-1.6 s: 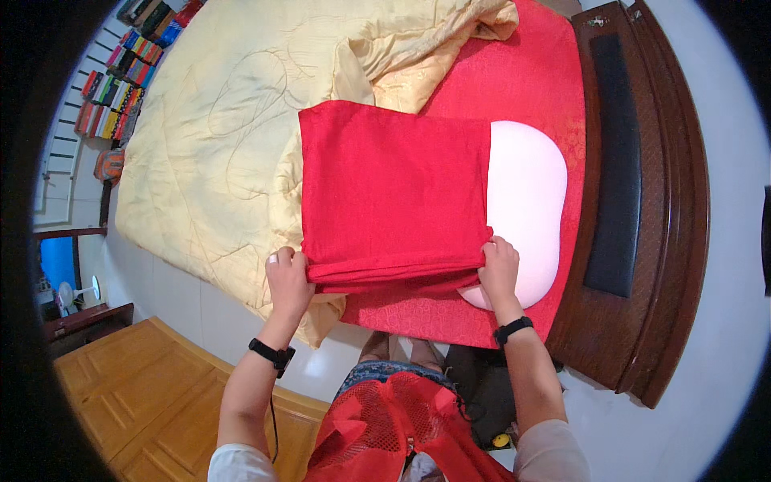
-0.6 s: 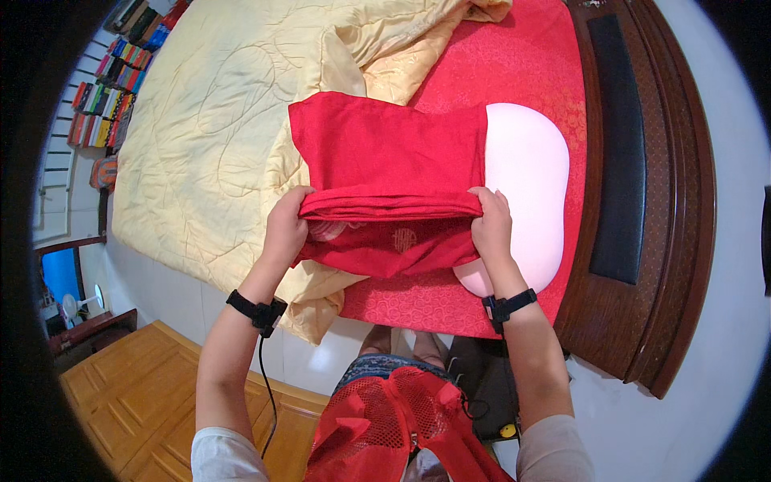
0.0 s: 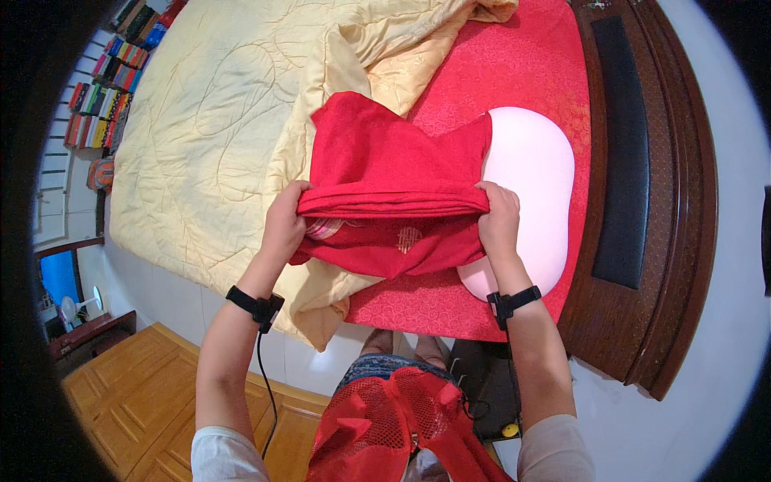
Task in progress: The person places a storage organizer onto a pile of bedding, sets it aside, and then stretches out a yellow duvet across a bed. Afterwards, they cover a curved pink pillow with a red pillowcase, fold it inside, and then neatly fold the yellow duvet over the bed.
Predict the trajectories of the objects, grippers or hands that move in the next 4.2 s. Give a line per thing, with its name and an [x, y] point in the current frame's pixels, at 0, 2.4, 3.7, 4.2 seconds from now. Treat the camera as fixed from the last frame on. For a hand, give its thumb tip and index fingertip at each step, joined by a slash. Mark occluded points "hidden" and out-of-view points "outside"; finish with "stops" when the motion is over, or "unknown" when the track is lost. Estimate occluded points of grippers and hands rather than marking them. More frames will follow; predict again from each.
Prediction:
red pillowcase: [394, 189] [375, 213] stops
curved pink pillow: [525, 201] [525, 201] [525, 200] [542, 198]
left hand: [305, 207]/[307, 186] [322, 249]/[325, 230] [366, 243]/[369, 230] [359, 242]/[362, 228]
right hand: [489, 207]/[482, 185] [427, 243]/[420, 225] [547, 263]/[549, 258] [575, 275]/[597, 258]

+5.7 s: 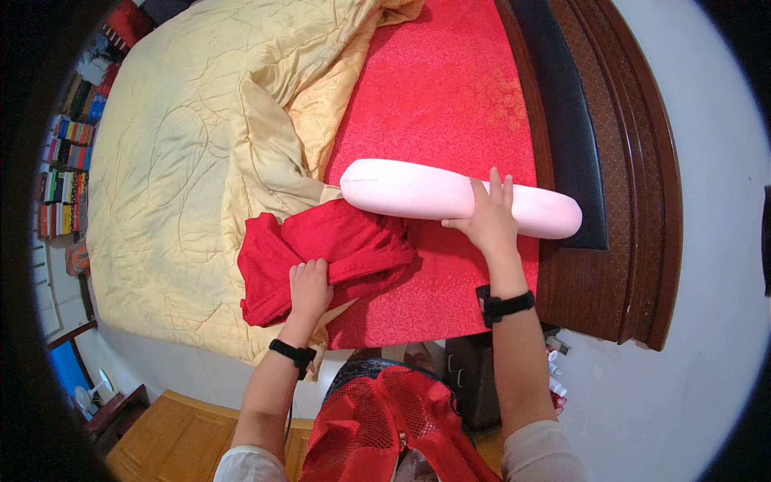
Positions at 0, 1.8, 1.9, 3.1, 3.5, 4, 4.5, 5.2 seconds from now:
red pillowcase: [323, 255] [317, 258] [316, 258] [329, 260] [318, 252] [316, 256] [320, 241] [332, 229]
curved pink pillow: [458, 198] [452, 238] [456, 242] [425, 308] [413, 297] [414, 286] [416, 286] [419, 273]
left hand: [325, 281]/[323, 271] [325, 283]/[324, 273] [328, 280]/[327, 270] [314, 287]/[316, 278] [317, 290]/[321, 272] [317, 312]/[317, 286] [305, 303]/[299, 288] [271, 234]/[261, 224]
right hand: [450, 224]/[475, 180] [451, 245]/[458, 232] [463, 248]/[470, 236] [435, 308]/[436, 292] [407, 295]/[405, 286] [405, 288]/[403, 275] [402, 279]/[413, 260] [397, 264]/[414, 249]

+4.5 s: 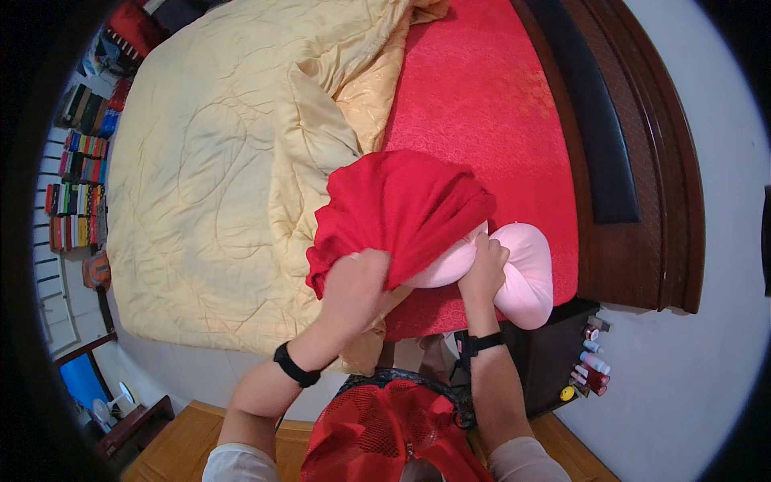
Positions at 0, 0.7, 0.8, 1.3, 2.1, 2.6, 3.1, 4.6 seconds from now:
red pillowcase: [398, 217] [407, 206] [407, 208] [402, 225] [390, 193] [403, 208] [445, 191] [454, 173]
curved pink pillow: [488, 261] [493, 248] [494, 248] [505, 263] [466, 253] [499, 272] [522, 269] [496, 251]
left hand: [386, 281]/[381, 264] [343, 212]/[326, 206] [341, 208]/[331, 208] [309, 224]/[311, 223] [377, 249]/[369, 228] [393, 272]/[382, 261] [440, 267]/[451, 249] [427, 266]/[422, 254]
right hand: [471, 258]/[481, 238] [468, 241]/[485, 225] [468, 243]/[483, 228] [493, 242]/[499, 228] [440, 262]/[461, 228] [455, 243]/[469, 233] [470, 230]/[497, 217] [533, 188]/[531, 179]

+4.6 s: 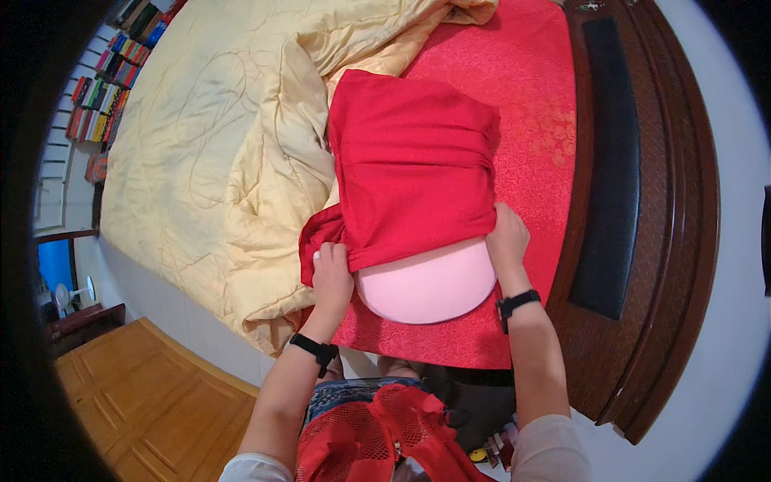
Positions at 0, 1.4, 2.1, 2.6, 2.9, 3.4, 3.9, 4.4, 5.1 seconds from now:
red pillowcase: [412, 175] [394, 125] [366, 275] [369, 272] [413, 183] hidden [459, 184] [457, 191] [453, 188]
curved pink pillow: [425, 275] [414, 220] [369, 222] [376, 164] hidden hidden hidden hidden hidden
left hand: [345, 262]/[343, 249] [276, 215]/[308, 208] [205, 207]/[222, 205] [126, 137]/[145, 128] [119, 78]/[137, 78] unknown
right hand: [498, 220]/[500, 210] [571, 227]/[551, 222] [650, 234]/[641, 237] [750, 246]/[746, 248] [747, 220]/[738, 208] unknown

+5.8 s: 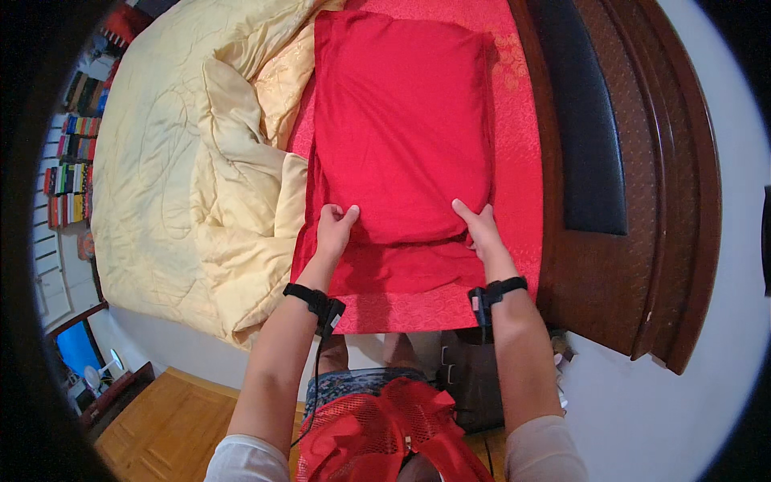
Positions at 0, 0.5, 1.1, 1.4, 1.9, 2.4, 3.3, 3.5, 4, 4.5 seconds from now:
red pillowcase: [401, 154] [393, 201] [393, 195] [389, 191] [396, 187] [391, 189] [399, 191] stops
left hand: [349, 210]/[336, 209] [328, 292]/[315, 301] [341, 144]/[324, 144] [335, 131]/[323, 135] [337, 109]/[330, 115] [351, 93]/[342, 100] [295, 155]/[291, 157] [306, 151]/[293, 154] [328, 170]/[320, 180] [307, 182]/[300, 186]
right hand: [457, 200]/[474, 196] [455, 289]/[456, 273] [407, 202]/[394, 145] [406, 204]/[389, 145] [403, 198]/[389, 142] [408, 182]/[403, 139] [512, 134]/[518, 142] [499, 133]/[508, 142] [485, 154]/[495, 165] [489, 151]/[497, 161]

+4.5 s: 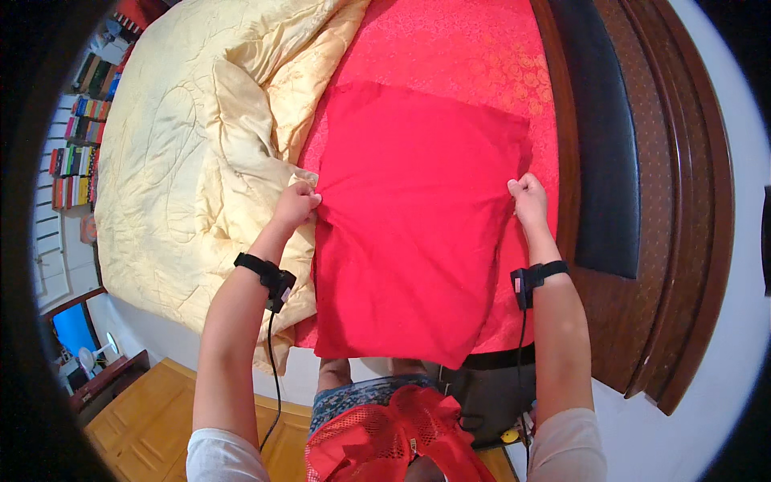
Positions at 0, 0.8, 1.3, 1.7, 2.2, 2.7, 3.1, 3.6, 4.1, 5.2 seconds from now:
red pillowcase: [416, 217] [416, 228] [409, 237] [399, 249] [398, 275] [409, 266] [399, 259] [401, 257] [406, 256] [392, 281]
left hand: [320, 196]/[312, 199] [332, 283]/[322, 267] [324, 313]/[309, 294] [328, 330]/[333, 319] [298, 335]/[303, 316] [299, 353]/[291, 343] [366, 371]/[366, 361] [383, 357]/[389, 343] [339, 340]/[337, 324] [340, 347]/[339, 322]
right hand: [509, 180]/[517, 191] [496, 248]/[502, 253] [469, 322]/[488, 302] [471, 329]/[472, 323] [510, 339]/[509, 338] [491, 350]/[492, 356] [424, 345]/[437, 338] [408, 366]/[413, 359] [441, 345]/[447, 344] [506, 334]/[501, 311]

